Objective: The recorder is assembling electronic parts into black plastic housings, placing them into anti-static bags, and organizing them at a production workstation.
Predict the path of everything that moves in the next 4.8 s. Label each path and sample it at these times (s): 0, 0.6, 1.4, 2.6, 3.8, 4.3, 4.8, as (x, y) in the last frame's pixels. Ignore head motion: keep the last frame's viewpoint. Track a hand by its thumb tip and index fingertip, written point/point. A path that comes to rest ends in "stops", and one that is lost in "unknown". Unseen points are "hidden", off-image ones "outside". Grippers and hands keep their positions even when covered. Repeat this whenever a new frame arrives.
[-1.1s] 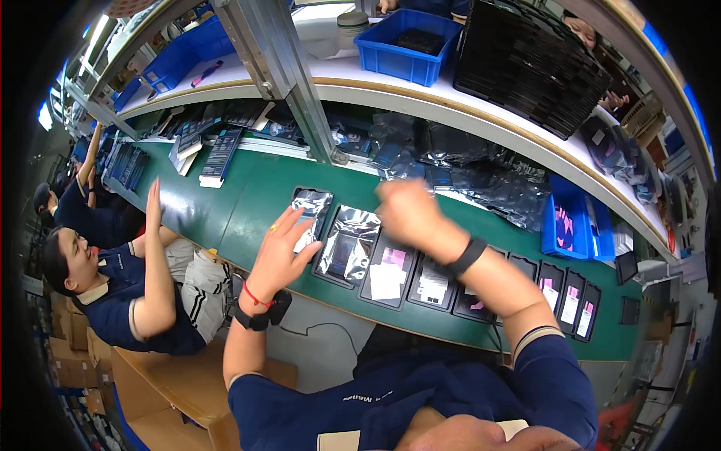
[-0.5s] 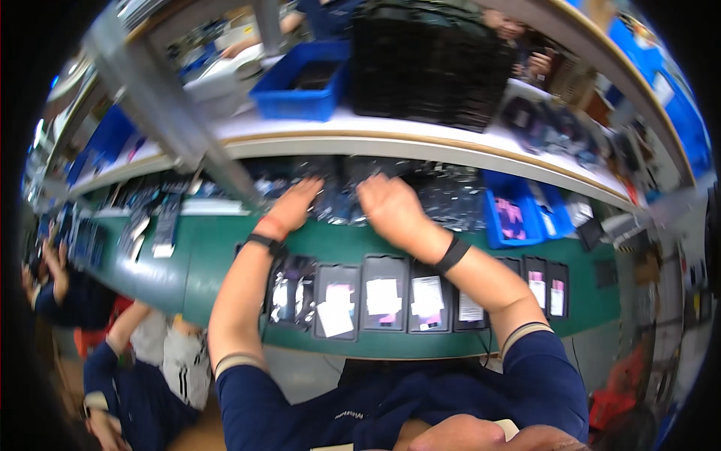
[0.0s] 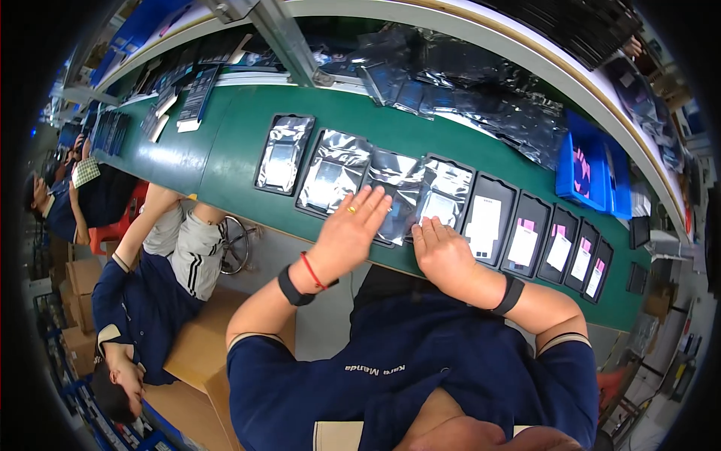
part in silver anti-static bag: (392, 195) (272, 172) stops
part in silver anti-static bag: hidden (409, 80) (489, 218) (384, 168) stops
part in silver anti-static bag: hidden hidden (380, 67) (498, 237) (435, 183) (428, 183) (428, 183)
part in silver anti-static bag: hidden hidden hidden (461, 93) (480, 202) stops
part in silver anti-static bag: hidden hidden hidden hidden hidden (429, 91) (587, 239)
left hand: (371, 227)/(387, 197) (373, 118)/(385, 81) (365, 94)/(376, 69) (486, 272)/(502, 242) (412, 200)/(423, 171) (414, 97)/(419, 50) (440, 89)/(448, 56)
right hand: (427, 246)/(424, 225) (405, 104)/(398, 78) (481, 259)/(481, 237) (447, 114)/(449, 110) (468, 248)/(469, 228) (440, 87)/(437, 70) (594, 258)/(597, 242)

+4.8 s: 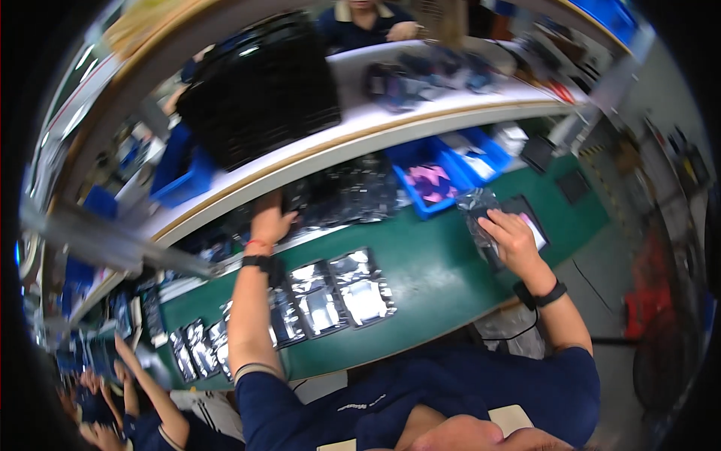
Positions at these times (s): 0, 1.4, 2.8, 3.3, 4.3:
part in silver anti-static bag: (184, 355) (184, 355) (171, 349) hidden hidden
part in silver anti-static bag: (482, 222) (452, 246) (307, 312) (260, 326) hidden
part in silver anti-static bag: hidden (501, 223) (343, 293) (295, 309) hidden
black plastic tray: (493, 250) (493, 250) (301, 322) (260, 329) hidden
black plastic tray: (527, 223) (501, 233) (344, 296) (295, 311) hidden
left hand: (293, 216)/(280, 186) (510, 271)/(489, 227) (192, 332)/(183, 335) (266, 326)/(255, 293) (511, 280)/(534, 255)
right hand: (494, 233)/(482, 222) (504, 243)/(515, 216) (370, 305)/(358, 275) (366, 319)/(356, 296) (465, 360)/(475, 355)

